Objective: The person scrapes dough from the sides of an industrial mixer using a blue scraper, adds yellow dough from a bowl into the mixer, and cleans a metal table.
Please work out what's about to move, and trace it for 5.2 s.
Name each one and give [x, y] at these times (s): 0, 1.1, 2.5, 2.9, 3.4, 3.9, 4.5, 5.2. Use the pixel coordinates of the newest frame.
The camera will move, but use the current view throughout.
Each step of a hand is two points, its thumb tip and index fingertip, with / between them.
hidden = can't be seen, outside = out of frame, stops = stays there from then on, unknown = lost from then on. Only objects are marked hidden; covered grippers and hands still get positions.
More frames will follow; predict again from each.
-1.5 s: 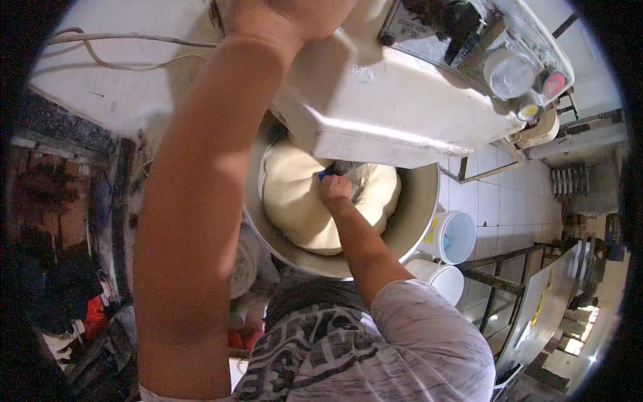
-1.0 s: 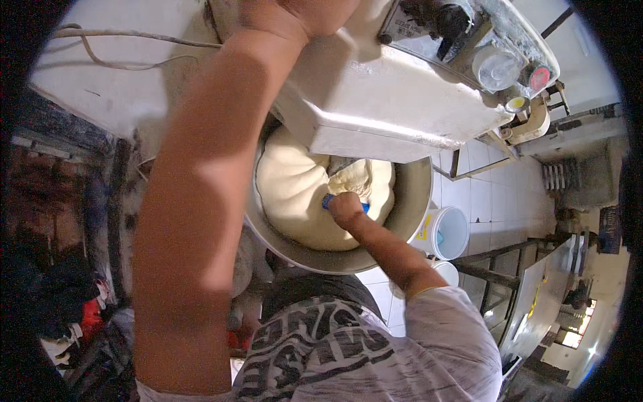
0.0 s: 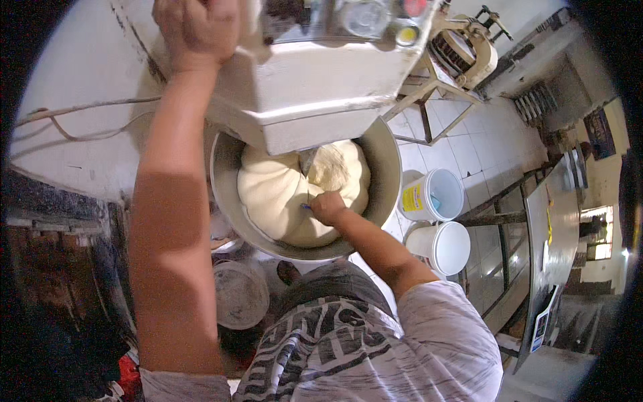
blue plastic dough scraper: [307, 207] [377, 193] [222, 194] [232, 188] [242, 182] [240, 208] [304, 208] [306, 196]
right hand: [312, 211]/[320, 210] [383, 197]/[374, 195] [241, 202]/[221, 189] [234, 182]/[222, 169] [239, 194]/[238, 193] [233, 197]/[223, 186] [303, 203]/[308, 205] [315, 206]/[323, 202]

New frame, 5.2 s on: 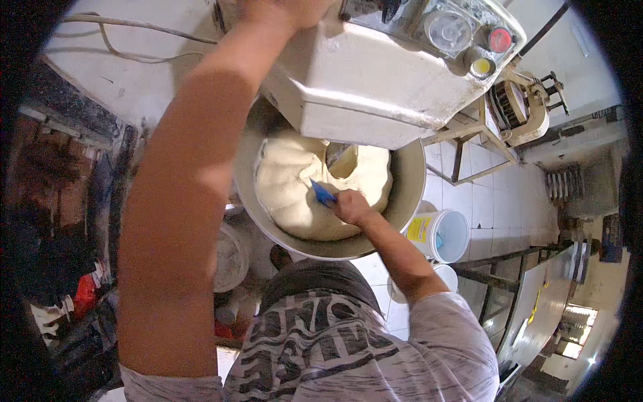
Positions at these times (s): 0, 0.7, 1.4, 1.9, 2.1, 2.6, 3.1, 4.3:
blue plastic dough scraper: [323, 193] [329, 191] [283, 240] [264, 207] [253, 187] [248, 159] [246, 148] [261, 189]
right hand: [328, 205]/[337, 204] [342, 194]/[344, 193] [299, 246]/[279, 229] [253, 239]/[250, 228] [238, 215]/[235, 205] [227, 180]/[225, 174] [226, 165]/[225, 159] [261, 187]/[264, 178]

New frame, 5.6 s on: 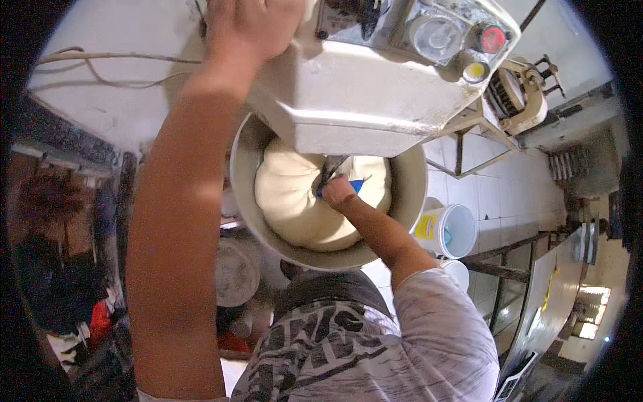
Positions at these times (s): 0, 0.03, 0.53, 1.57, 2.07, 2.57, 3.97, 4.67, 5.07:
blue plastic dough scraper: [348, 187] [343, 190] [331, 169] [316, 213] [476, 234] [529, 294] hidden hidden hidden
large mass of pale dough: [320, 199] [320, 201] [326, 205] [327, 193] [345, 182] [345, 182] [323, 186] stops
right hand: [331, 200]/[335, 198] [327, 202]/[330, 201] [334, 191]/[336, 191] [317, 218]/[318, 214] [489, 244]/[484, 240] [528, 305]/[533, 304] [307, 232]/[292, 207] [356, 222]/[351, 214] [342, 220]/[343, 204]

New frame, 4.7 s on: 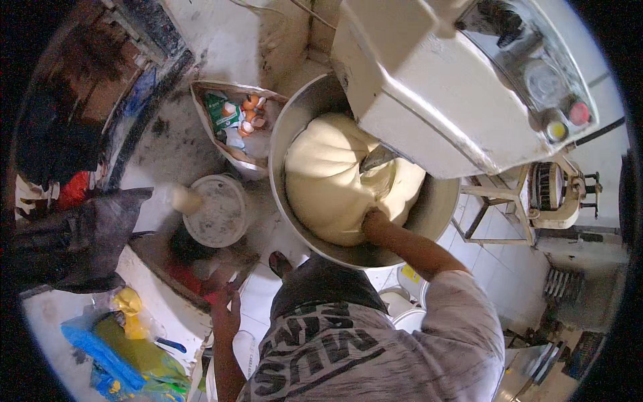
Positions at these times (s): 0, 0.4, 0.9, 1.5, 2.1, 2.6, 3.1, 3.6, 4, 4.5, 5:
large mass of pale dough: [347, 181] [349, 184] [345, 182] [347, 183] [347, 182] [349, 181] [347, 176] [347, 178] [346, 181] [345, 177] [369, 166]
left hand: [235, 297]/[231, 289] [235, 294]/[234, 287] [232, 293]/[230, 285] [240, 292]/[239, 285] [232, 298]/[230, 291] [235, 298]/[233, 290] [235, 304]/[230, 295] [240, 301]/[235, 292] [253, 305]/[248, 297] [262, 308]/[255, 302] [284, 346]/[280, 342]
right hand: [361, 228]/[359, 219] [350, 219]/[357, 205] [343, 205]/[345, 181] [330, 220]/[339, 216] [358, 223]/[361, 222] [355, 226]/[356, 223] [320, 204]/[335, 214] [309, 222]/[298, 199] [331, 237]/[338, 231] [314, 197]/[309, 182] [320, 176]/[317, 161]

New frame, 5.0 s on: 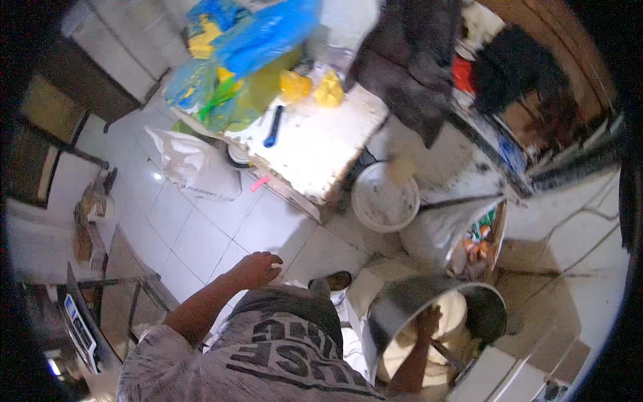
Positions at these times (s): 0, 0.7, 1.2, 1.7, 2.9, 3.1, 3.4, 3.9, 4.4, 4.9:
left hand: [277, 270]/[277, 263] [141, 295]/[140, 291] [104, 246]/[105, 245] [63, 285]/[57, 288] [58, 335]/[57, 340] [54, 319]/[53, 321] [57, 320]/[58, 321] [60, 328]/[62, 328] [52, 306]/[55, 306] [60, 317]/[60, 314]
right hand: [429, 307]/[439, 303] [270, 137]/[287, 125] [194, 164]/[200, 158] [138, 143]/[142, 140] [50, 310]/[50, 312] [45, 303]/[46, 302] [48, 292]/[50, 291] [53, 288]/[56, 287] [56, 287]/[57, 283] [51, 299]/[46, 293]

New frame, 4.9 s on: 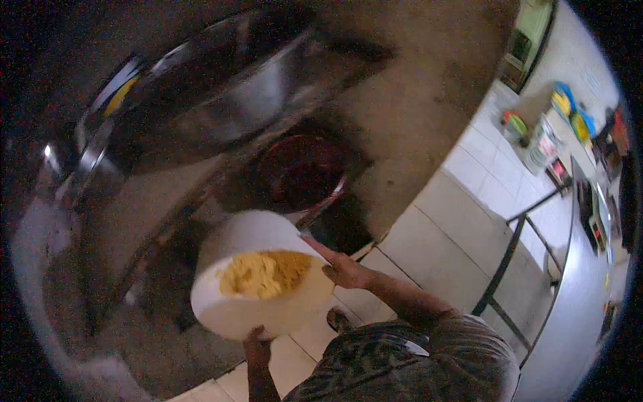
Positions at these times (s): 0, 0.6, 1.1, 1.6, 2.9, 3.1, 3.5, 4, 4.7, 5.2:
white bowl of yellow dough: [263, 276] [465, 242] [521, 146] [544, 123] [590, 156] [594, 161] [602, 169] [598, 164] [596, 158] [596, 156]
left hand: [268, 332]/[263, 323] [397, 283]/[395, 274] [476, 162]/[472, 162] [515, 119]/[510, 116] [577, 145]/[576, 149] [583, 151]/[581, 155] [594, 161]/[593, 163] [590, 156]/[588, 155] [591, 148]/[591, 145] [592, 156]/[593, 155]
right hand: [325, 265]/[309, 236] [496, 266]/[508, 239] [541, 188]/[551, 166] [558, 152]/[565, 142] [592, 174]/[596, 176] [596, 180]/[600, 182] [603, 188]/[606, 190] [600, 178]/[601, 177] [597, 172]/[595, 175] [595, 167]/[597, 173]

